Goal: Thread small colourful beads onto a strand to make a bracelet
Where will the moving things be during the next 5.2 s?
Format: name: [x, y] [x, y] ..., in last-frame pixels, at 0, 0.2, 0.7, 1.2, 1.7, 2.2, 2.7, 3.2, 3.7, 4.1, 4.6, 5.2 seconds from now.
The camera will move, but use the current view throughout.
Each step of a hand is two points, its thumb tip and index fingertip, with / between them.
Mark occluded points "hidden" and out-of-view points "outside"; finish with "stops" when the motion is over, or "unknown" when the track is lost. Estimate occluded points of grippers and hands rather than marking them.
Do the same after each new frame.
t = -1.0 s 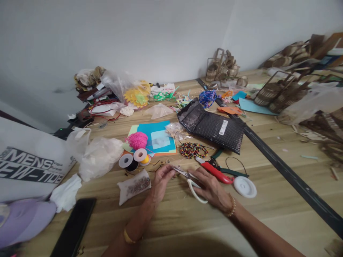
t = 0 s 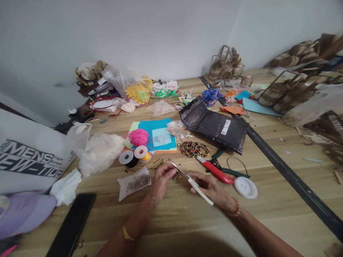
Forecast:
white-handled scissors: [190, 180] [191, 180] [190, 182] [190, 182] [189, 182] [190, 183] [191, 183] [191, 183] [191, 183] [190, 183] [191, 181] [191, 191]
dark cord strand with colourful beads: [175, 176] [175, 176] [175, 176] [175, 177] [175, 177] [175, 177] [175, 177] [175, 178] [175, 178] [175, 177] [173, 175] [161, 171]
left hand: [178, 171]/[178, 171] [178, 170]/[177, 171] [177, 170]/[174, 169] [177, 173]/[173, 171] [177, 172]/[173, 172] [178, 172]/[174, 172] [178, 171]/[173, 171] [178, 171]/[174, 172] [177, 171]/[173, 171] [177, 171]/[172, 171] [175, 169]/[172, 170] [160, 160]/[157, 157]
right hand: [190, 191]/[185, 179] [190, 191]/[186, 179] [189, 194]/[186, 179] [190, 193]/[186, 179] [190, 194]/[186, 181] [190, 194]/[185, 182] [190, 194]/[186, 183] [190, 194]/[187, 186] [189, 193]/[188, 188] [188, 193]/[188, 187] [189, 190]/[187, 185] [197, 195]/[190, 188]

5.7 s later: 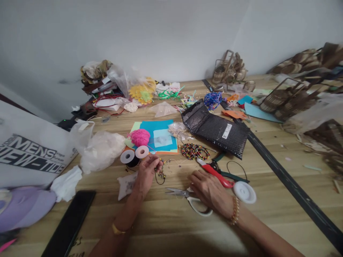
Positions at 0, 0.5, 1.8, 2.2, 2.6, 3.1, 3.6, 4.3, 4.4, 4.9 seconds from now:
dark cord strand with colourful beads: [160, 173] [157, 176] [175, 175] [174, 174] [175, 178] [171, 171] [170, 169] [171, 171] [171, 173] [175, 174]
thin tan cord: hidden hidden [176, 161] [175, 166] [174, 161] [180, 159] [187, 152] [221, 162] [213, 163] [179, 165]
left hand: [160, 161]/[159, 159] [159, 160]/[160, 160] [182, 167]/[178, 169] [177, 164]/[175, 168] [182, 171]/[178, 170] [170, 165]/[167, 166] [167, 162]/[166, 165] [165, 160]/[167, 166] [166, 160]/[167, 167] [171, 165]/[170, 165]
right hand: [192, 184]/[192, 187] [181, 164]/[180, 167] [179, 165]/[180, 168] [180, 168]/[178, 168] [180, 167]/[178, 167] [196, 154]/[194, 158] [206, 144]/[208, 149] [246, 141]/[238, 150] [228, 152]/[226, 156] [179, 167]/[184, 170]

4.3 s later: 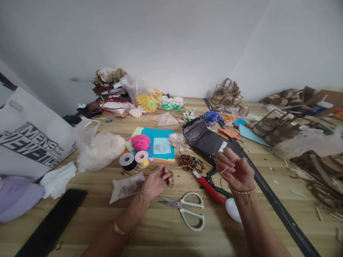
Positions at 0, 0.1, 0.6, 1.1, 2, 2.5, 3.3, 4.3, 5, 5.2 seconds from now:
dark cord strand with colourful beads: [169, 178] [169, 180] [172, 181] [176, 182] [173, 184] [173, 184] hidden [156, 185] hidden hidden
thin tan cord: [217, 173] [210, 174] [177, 173] [177, 173] [176, 176] [176, 177] [194, 163] [178, 164] hidden hidden
left hand: [165, 166]/[165, 173] [166, 167]/[165, 174] [169, 172]/[168, 172] [177, 178]/[172, 178] [176, 176]/[174, 181] [176, 179]/[174, 181] [172, 173]/[170, 176] [165, 164]/[163, 166] [178, 177]/[169, 182] [173, 180]/[168, 185]
right hand: [239, 157]/[232, 165] [224, 164]/[222, 169] [177, 175]/[180, 179] [180, 170]/[183, 176] [178, 178]/[179, 183] [178, 180]/[178, 185] [204, 165]/[206, 165] [189, 162]/[192, 169] [177, 170]/[173, 187] [172, 176]/[170, 189]

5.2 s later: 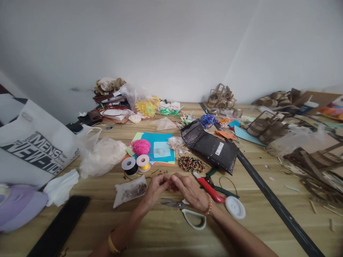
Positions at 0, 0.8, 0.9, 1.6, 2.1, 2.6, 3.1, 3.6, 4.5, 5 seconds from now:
thin tan cord: hidden [190, 189] [197, 188] [171, 190] [176, 198] [198, 197] [167, 189] [169, 176] [170, 171] [168, 173]
left hand: [175, 181]/[170, 187] [169, 191]/[163, 195] [172, 196]/[168, 200] [171, 190]/[166, 196] [173, 200]/[173, 204] [172, 203]/[173, 207] [165, 192]/[166, 195] [156, 182]/[157, 182] [159, 179]/[163, 176] [152, 176]/[156, 177]
right hand: [173, 176]/[172, 189] [214, 182]/[219, 191] [222, 177]/[225, 183] [169, 193]/[170, 198] [179, 198]/[181, 204] [217, 181]/[215, 180] [170, 189]/[167, 192] [174, 178]/[173, 181] [175, 173]/[174, 176] [174, 175]/[172, 175]

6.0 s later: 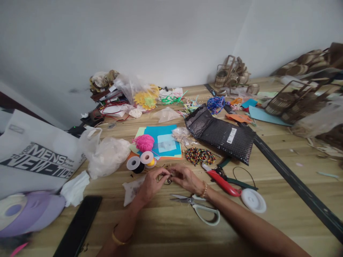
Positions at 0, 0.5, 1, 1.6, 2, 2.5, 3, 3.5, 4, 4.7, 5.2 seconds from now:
dark cord strand with colourful beads: [168, 181] [168, 181] [168, 181] [168, 181] [169, 181] [150, 181] [142, 173] [137, 175] [132, 177] [125, 175] hidden
thin tan cord: [170, 173] [170, 169] [170, 168] [171, 169] [172, 171] [170, 168] [172, 166] [169, 169] [170, 169] [171, 167] hidden
small clear bag of beads: [132, 191] [132, 191] [132, 191] [132, 191] [132, 191] [132, 191] [132, 191] [132, 191] [132, 191] [132, 191] [141, 189]
left hand: [167, 175]/[169, 177] [160, 173]/[164, 168] [157, 173]/[160, 171] [166, 171]/[167, 173] [169, 172]/[172, 175] [149, 161]/[149, 164] [140, 159]/[139, 162] [145, 167]/[147, 173] [132, 172]/[134, 173] [118, 177]/[124, 164] [133, 194]/[140, 182]
right hand: [171, 179]/[167, 173] [173, 170]/[173, 174] [174, 168]/[175, 173] [173, 171]/[174, 172] [172, 174]/[168, 174] [173, 171]/[172, 173] [177, 167]/[174, 168] [174, 172]/[169, 172] [175, 172]/[171, 173] [176, 171]/[173, 171] [182, 175]/[183, 176]

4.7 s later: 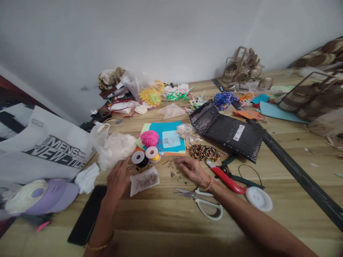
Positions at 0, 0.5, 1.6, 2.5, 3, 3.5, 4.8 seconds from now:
small clear bag of beads: [145, 181] [146, 179] [159, 173] [159, 173] [161, 172] [159, 173] [157, 171]
left hand: [125, 169]/[131, 157] [138, 185]/[145, 175] [158, 181]/[158, 167] [149, 179]/[147, 186] [153, 176]/[148, 184] [152, 176]/[147, 185] [148, 171]/[143, 182]
right hand: [180, 166]/[176, 166] [186, 171]/[187, 171] [182, 174]/[182, 174] [182, 164]/[182, 169] stops

